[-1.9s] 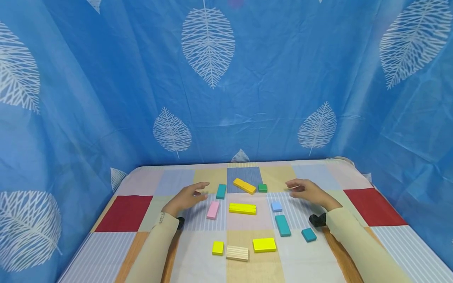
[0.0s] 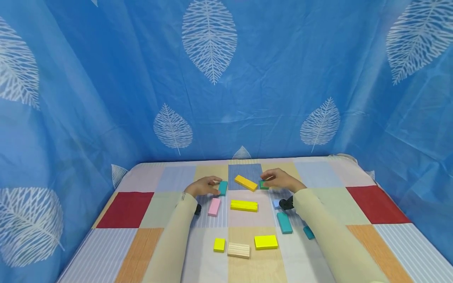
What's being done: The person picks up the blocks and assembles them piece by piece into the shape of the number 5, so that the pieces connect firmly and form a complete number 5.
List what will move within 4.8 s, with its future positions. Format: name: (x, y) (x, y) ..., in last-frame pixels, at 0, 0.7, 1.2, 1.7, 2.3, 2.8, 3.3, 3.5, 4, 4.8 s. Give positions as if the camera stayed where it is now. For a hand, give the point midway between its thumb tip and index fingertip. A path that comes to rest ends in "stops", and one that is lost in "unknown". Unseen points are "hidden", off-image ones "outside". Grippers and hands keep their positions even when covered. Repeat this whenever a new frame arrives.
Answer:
right hand: (264, 182) (254, 188) (257, 187) stops

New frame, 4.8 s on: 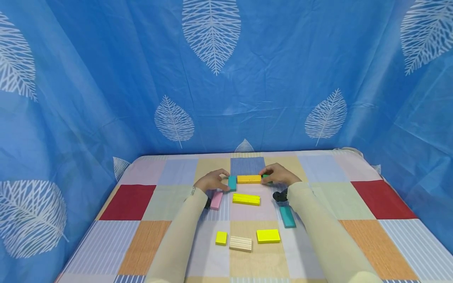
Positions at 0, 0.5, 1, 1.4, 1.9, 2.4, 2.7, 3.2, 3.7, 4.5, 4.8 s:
right hand: (262, 180) (262, 179) (262, 180) (262, 178) (271, 177) (273, 179) (272, 179) (271, 179) (270, 179) (269, 173) (265, 175)

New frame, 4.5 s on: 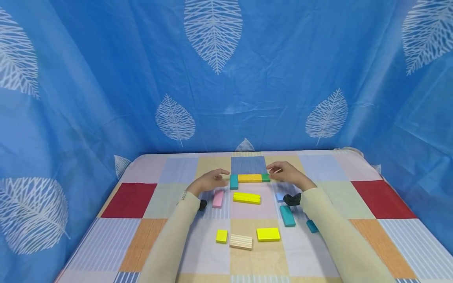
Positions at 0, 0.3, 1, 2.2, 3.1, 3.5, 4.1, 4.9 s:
pink block: (218, 199) (218, 199) (218, 199) (218, 198) (225, 197) (228, 196) (232, 195) (234, 195)
left hand: (230, 179) (226, 180) (222, 185) (216, 199) (224, 199) (227, 198) (231, 197) (232, 196)
right hand: (270, 173) (266, 174) (256, 185) (260, 200) (262, 200) (265, 200) stops

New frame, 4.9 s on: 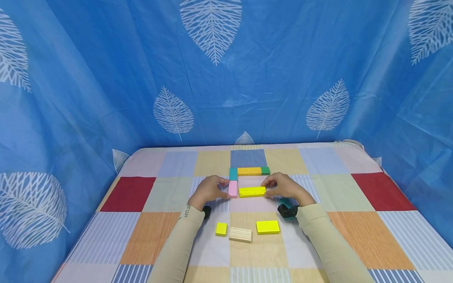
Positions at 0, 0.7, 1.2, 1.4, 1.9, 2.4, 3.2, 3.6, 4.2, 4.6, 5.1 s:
left hand: (231, 190) (232, 191) (232, 191) (232, 191) (232, 191) (232, 191) (226, 194) (228, 204) (225, 221) (220, 231) (219, 233)
right hand: (265, 192) (264, 191) (264, 190) (264, 189) (264, 190) (264, 190) (272, 186) (279, 182) (286, 190) stops

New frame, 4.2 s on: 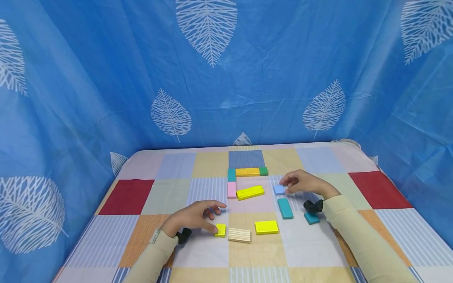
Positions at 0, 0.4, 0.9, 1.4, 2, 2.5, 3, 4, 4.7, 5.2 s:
small light blue block: (279, 189) (279, 189) (276, 190) (273, 191) stops
left hand: (223, 222) (218, 231) stops
right hand: (284, 190) (285, 191) (282, 191) (278, 193) (275, 194) (275, 194) (276, 191) (290, 199) (292, 209) (290, 209)

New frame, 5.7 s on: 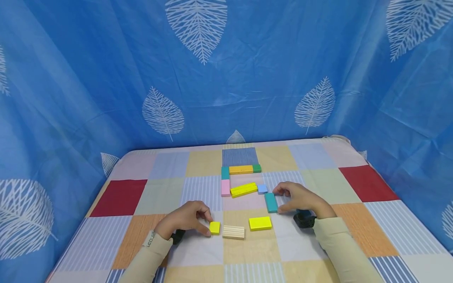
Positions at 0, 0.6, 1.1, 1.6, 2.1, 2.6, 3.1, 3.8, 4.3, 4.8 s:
right hand: (277, 205) (275, 205) (273, 205) (272, 204) (272, 204) (270, 199) (262, 208) (261, 221) (262, 227) (263, 224)

